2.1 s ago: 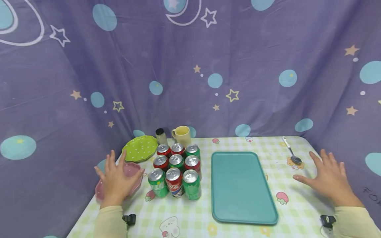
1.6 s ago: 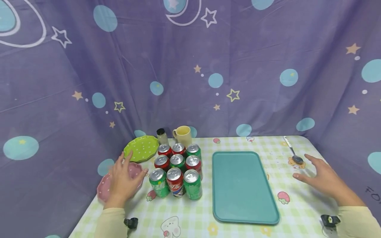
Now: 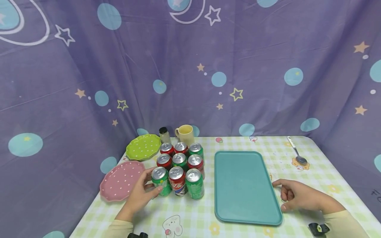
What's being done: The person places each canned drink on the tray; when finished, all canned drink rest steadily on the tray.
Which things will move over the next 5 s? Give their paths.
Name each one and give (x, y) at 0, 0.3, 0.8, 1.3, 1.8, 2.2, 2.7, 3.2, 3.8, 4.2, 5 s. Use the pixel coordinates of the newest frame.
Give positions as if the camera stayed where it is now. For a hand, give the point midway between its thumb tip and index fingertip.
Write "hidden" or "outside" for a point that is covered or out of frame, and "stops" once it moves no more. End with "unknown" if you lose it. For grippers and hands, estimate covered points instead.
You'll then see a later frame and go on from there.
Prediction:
green soda can: (162, 182) (162, 182) (159, 181) (149, 165) (183, 149) (220, 152) (243, 157) (250, 156) (256, 157) stops
left hand: (155, 177) (157, 179) (153, 177) (142, 163) (177, 145) (215, 148) (240, 152) (247, 150) (253, 151) (255, 152) (238, 150)

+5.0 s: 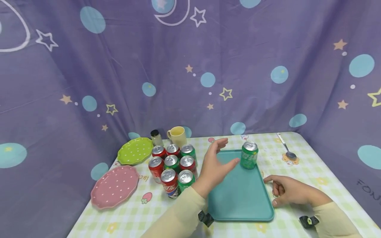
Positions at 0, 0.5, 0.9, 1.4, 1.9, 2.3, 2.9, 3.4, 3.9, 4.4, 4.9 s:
red and blue cola can: (170, 184) (170, 184) (170, 184) (170, 183) (170, 184) (169, 183) (161, 171) (179, 158) (213, 153) (229, 154) (231, 156)
left hand: (229, 148) (181, 161) (165, 173) (166, 180) (167, 183) (166, 182) (156, 170) (175, 157) (209, 151) (226, 152) (228, 152)

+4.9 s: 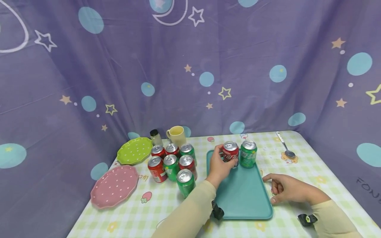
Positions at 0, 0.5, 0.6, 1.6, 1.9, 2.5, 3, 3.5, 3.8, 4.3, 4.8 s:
green soda can: (186, 183) (186, 183) (186, 183) (186, 183) (186, 183) (186, 183) (185, 185) (185, 185) (185, 184) (193, 175) (212, 162)
left hand: (227, 151) (228, 151) (229, 151) (225, 148) (215, 153) (182, 169) (182, 178) (182, 181) (182, 180) (190, 171) (208, 158)

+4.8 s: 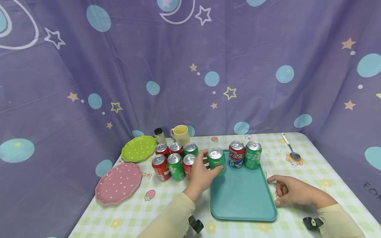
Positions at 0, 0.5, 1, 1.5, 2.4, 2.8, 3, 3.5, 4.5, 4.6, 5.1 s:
green soda can: (217, 162) (221, 158) (221, 155) stops
red cola can: (161, 168) (161, 168) (161, 168) (161, 168) (161, 168) (161, 168) (161, 168) (161, 167) (158, 165) (155, 164) (152, 157)
left hand: (213, 158) (216, 153) (216, 151) (216, 151) (185, 149) (153, 157) (152, 160) (157, 164) (152, 164) (150, 162) (148, 156)

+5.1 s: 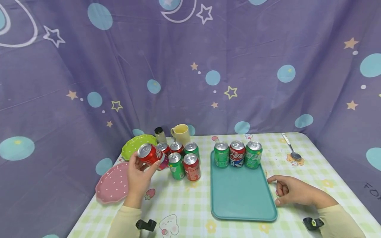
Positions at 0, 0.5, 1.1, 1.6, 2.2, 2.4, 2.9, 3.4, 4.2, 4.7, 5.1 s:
red cola can: (152, 156) (184, 154) (228, 163) (246, 166) (255, 168) stops
left hand: (148, 156) (179, 153) (224, 159) (243, 163) (252, 164) (252, 163) (253, 164) (250, 161) (177, 155) (162, 160) (169, 165)

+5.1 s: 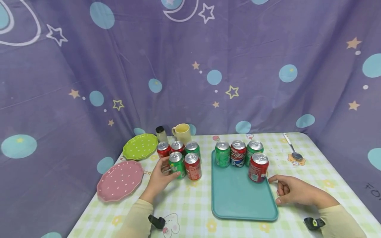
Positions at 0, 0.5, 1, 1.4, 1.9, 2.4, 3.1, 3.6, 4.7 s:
green soda can: (177, 165) (177, 165) (178, 165) (177, 165) (176, 164) (168, 158) (189, 157) (226, 163) (240, 165)
left hand: (170, 164) (174, 165) (174, 165) (174, 165) (172, 164) (164, 159) (186, 157) (222, 162) (236, 164)

